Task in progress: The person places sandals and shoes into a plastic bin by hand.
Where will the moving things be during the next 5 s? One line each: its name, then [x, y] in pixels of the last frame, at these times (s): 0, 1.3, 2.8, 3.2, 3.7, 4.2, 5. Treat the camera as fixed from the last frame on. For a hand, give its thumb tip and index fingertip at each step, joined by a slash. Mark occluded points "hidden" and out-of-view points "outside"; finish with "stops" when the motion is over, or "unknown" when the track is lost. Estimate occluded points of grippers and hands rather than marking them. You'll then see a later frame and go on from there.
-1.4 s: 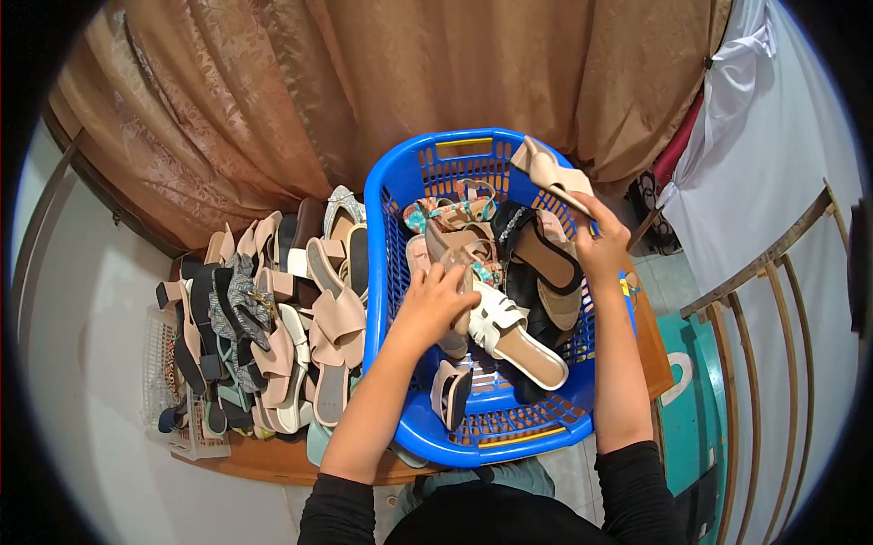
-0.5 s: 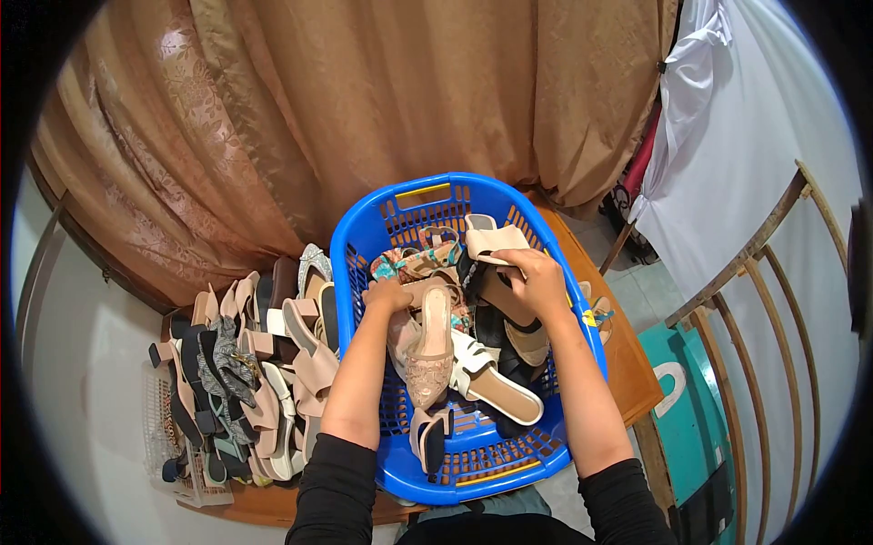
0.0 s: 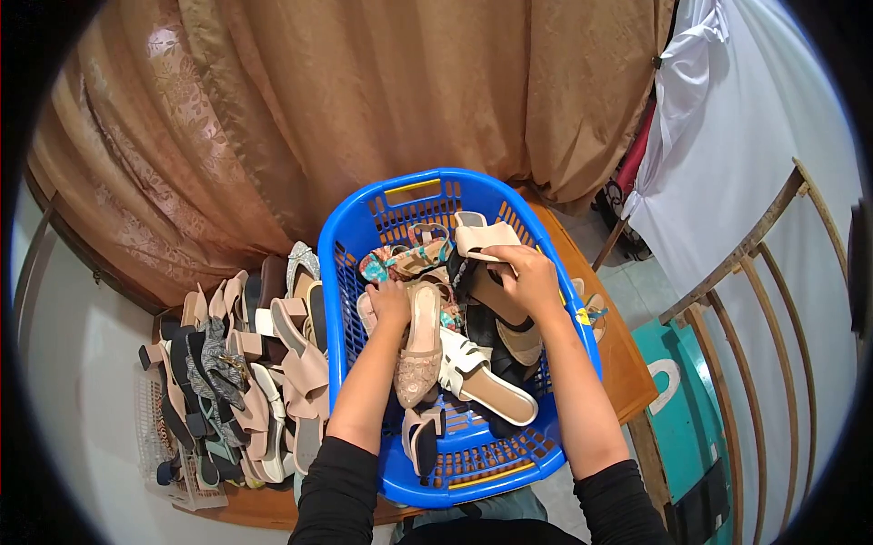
beige block-heel mule: [484, 238] [494, 256] [467, 250] [467, 250] [467, 250] hidden hidden
tan studded slide sandal: hidden [397, 264] [325, 223] [350, 227] [390, 243] [360, 249] [360, 256]
tan studded slide sandal: hidden hidden [423, 285] [467, 317] [481, 333] [473, 266] [461, 286]
left hand: [400, 306]/[393, 289] [395, 315]/[363, 304] [352, 277]/[313, 265] [363, 284]/[329, 265] [403, 298]/[385, 266] [392, 282]/[363, 265] [413, 289]/[380, 277]
right hand: [498, 267]/[490, 253] [512, 301]/[505, 282] [452, 298]/[453, 260] [533, 286]/[508, 243] [503, 286]/[495, 265] [519, 260]/[512, 243] [493, 272]/[489, 252]

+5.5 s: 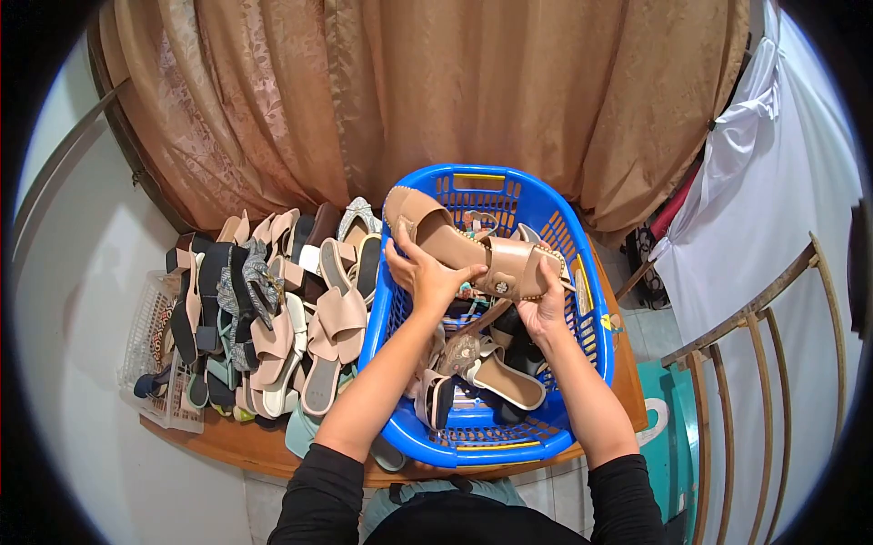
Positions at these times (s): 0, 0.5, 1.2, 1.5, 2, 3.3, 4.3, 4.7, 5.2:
tan studded slide sandal: [431, 232] [447, 229] [482, 234] [489, 237] [473, 261] [493, 276] [396, 430] outside outside
tan studded slide sandal: [514, 268] [536, 260] [559, 262] [563, 259] [556, 268] [566, 265] [466, 341] outside outside
left hand: [482, 266]/[398, 222] [447, 237]/[412, 209] [468, 247]/[469, 228] [467, 248]/[461, 223] [420, 223]/[439, 206] [436, 236]/[473, 244] [364, 441]/[355, 416] outside unknown
right hand: [545, 259]/[541, 244] [570, 254]/[565, 239] [602, 255]/[573, 231] [607, 251]/[580, 228] [598, 248]/[573, 234] [606, 252]/[583, 232] [452, 466]/[430, 442] outside outside

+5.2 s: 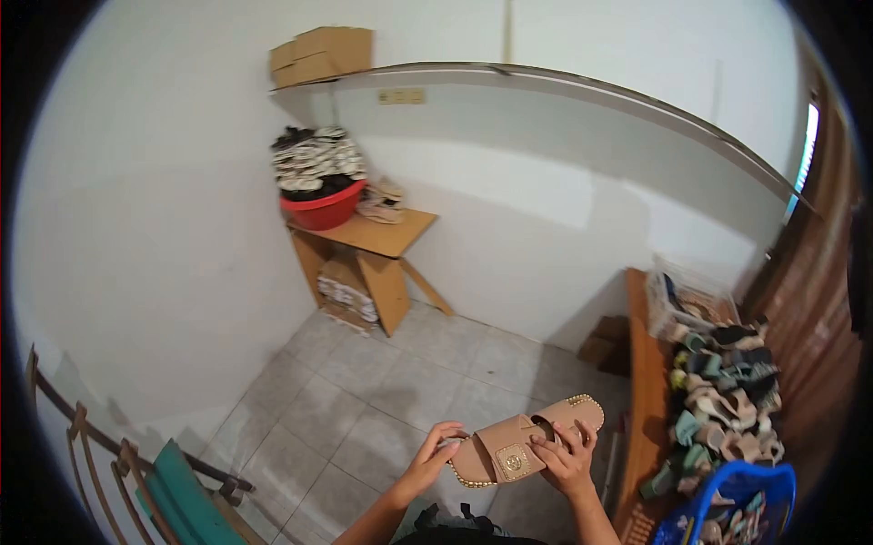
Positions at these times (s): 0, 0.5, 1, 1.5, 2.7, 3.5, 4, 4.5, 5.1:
tan studded slide sandal: [501, 452] [338, 370] [329, 309] [308, 238] [331, 122] [334, 134] stops
tan studded slide sandal: [566, 421] [355, 321] [340, 259] [320, 186] [326, 116] [335, 127] [335, 128] [335, 128] hidden
left hand: [459, 445]/[465, 428] [315, 378]/[300, 343] [312, 299]/[302, 271] [298, 211]/[296, 201] [284, 145]/[286, 137] [283, 148]/[287, 140] [273, 154]/[273, 148] [297, 158]/[298, 153] [356, 253]/[358, 251]
right hand: [536, 451]/[532, 446] [338, 348]/[327, 338] [328, 277]/[322, 273] [311, 197]/[303, 192] [317, 119]/[312, 114] [323, 134]/[323, 122] [330, 135]/[330, 122] [344, 169]/[347, 161] [341, 297]/[344, 294]

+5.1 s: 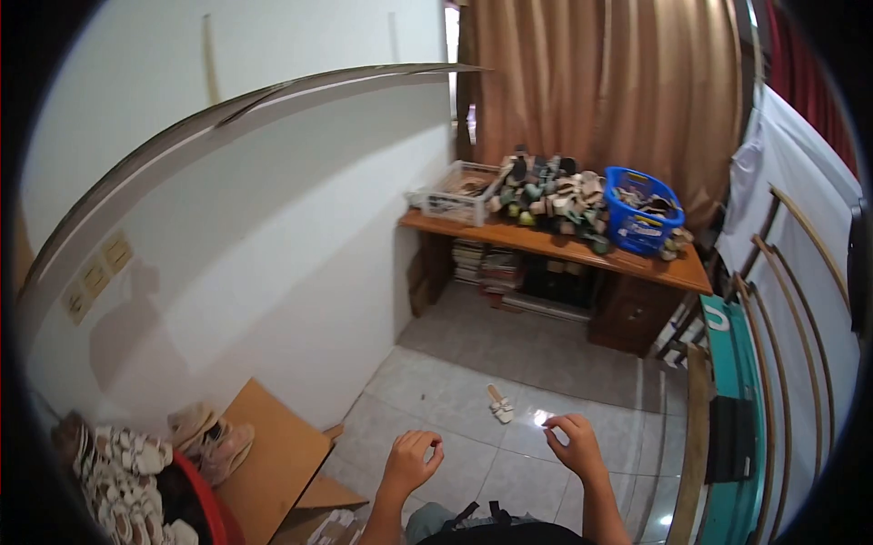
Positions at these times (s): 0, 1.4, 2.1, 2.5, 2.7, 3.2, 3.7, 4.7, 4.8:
beige block-heel mule: hidden [627, 200] [627, 200] [629, 201] [633, 195] [640, 186] [644, 185] [624, 173] [624, 173]
beige lace pointed flat: hidden [634, 221] [634, 221] hidden hidden hidden hidden [635, 194] [635, 194]
left hand: [440, 446]/[437, 443] [625, 243]/[623, 241] [625, 193]/[625, 190] [623, 181]/[622, 181] [626, 173]/[625, 174] [625, 200]/[622, 201] [629, 171]/[633, 187] [623, 175]/[623, 175] [623, 173]/[623, 176]
right hand: [546, 434]/[548, 427] [666, 259]/[665, 255] [635, 204]/[628, 190] [637, 200]/[634, 196] [643, 192]/[642, 188] [653, 185]/[652, 182] [659, 183]/[660, 180] [634, 216]/[626, 207] [630, 219]/[623, 209]

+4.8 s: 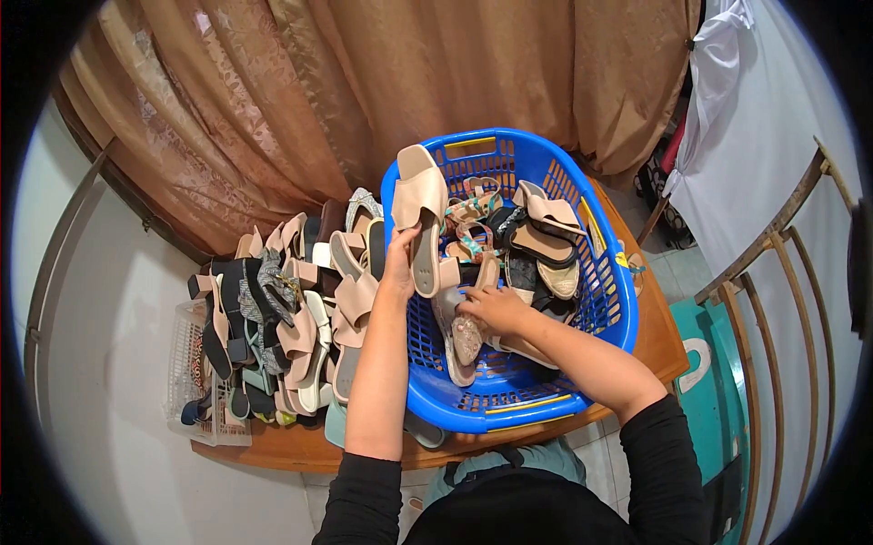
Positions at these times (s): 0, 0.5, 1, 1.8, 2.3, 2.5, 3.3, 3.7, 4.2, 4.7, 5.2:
beige block-heel mule: [551, 211] [546, 211] [568, 185] [542, 224] [511, 190] [480, 188] [548, 193] [516, 253] [495, 277] [513, 274] [504, 246]
beige block-heel mule: [423, 215] [421, 215] [412, 217] [475, 254] [470, 242] [447, 239] [442, 248] [454, 251] [450, 257] [464, 261] [455, 259]
beige lace pointed flat: [473, 316] [469, 343] stops
left hand: [417, 224]/[422, 222] [430, 222]/[419, 218] [436, 223]/[437, 224] [476, 263]/[480, 249] [470, 245]/[472, 228] [452, 241]/[467, 228] [444, 229]/[454, 245] [452, 233]/[473, 247] [445, 231]/[481, 225] [473, 245]/[497, 236] [458, 231]/[486, 228]
right hand: [485, 327]/[458, 309] [564, 236]/[564, 217] [604, 186]/[603, 185] [556, 194]/[550, 195] [567, 189]/[551, 175] [506, 246]/[503, 214] [525, 222]/[528, 212] [510, 238]/[515, 207] [502, 253]/[484, 249] [513, 240]/[499, 237] [530, 244]/[505, 214]

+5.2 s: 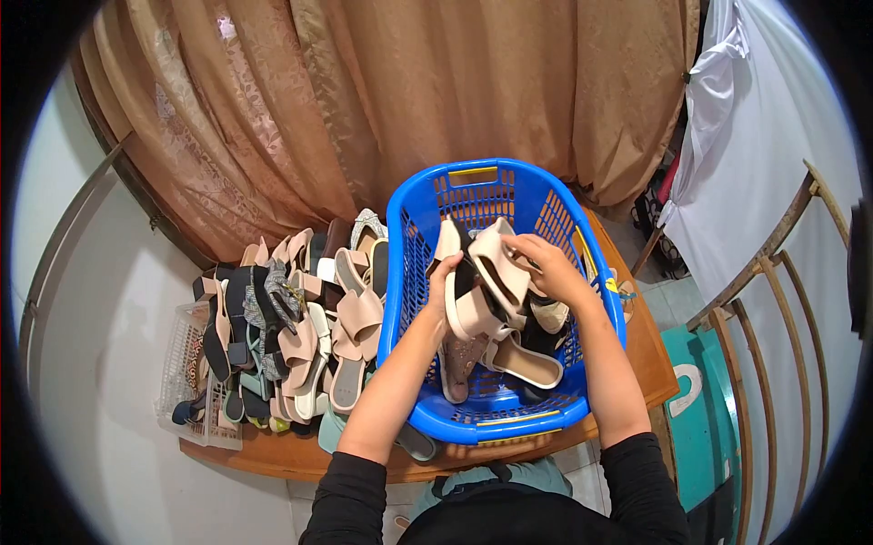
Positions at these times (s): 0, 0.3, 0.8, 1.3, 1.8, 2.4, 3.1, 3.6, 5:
beige block-heel mule: [501, 270] [489, 273] [515, 293] [518, 265] [501, 256] [506, 250] [509, 241] [520, 233] [401, 317]
beige block-heel mule: [454, 279] [450, 270] [475, 257] [474, 253] [458, 248] [461, 248] [471, 248] [481, 246] [423, 406]
left hand: [458, 254]/[485, 252] [462, 259]/[482, 264] [500, 280]/[482, 264] [492, 269]/[481, 258] [472, 251]/[477, 261] [481, 257]/[478, 258] [473, 261]/[479, 249] [486, 266]/[480, 251] [438, 406]/[405, 375]
right hand: [525, 267]/[502, 239] [513, 261]/[496, 254] [515, 262]/[517, 226] [528, 254]/[533, 217] [499, 283]/[515, 213] [498, 251]/[517, 215] [509, 241]/[510, 228] [516, 241]/[515, 230] [454, 448]/[429, 346]

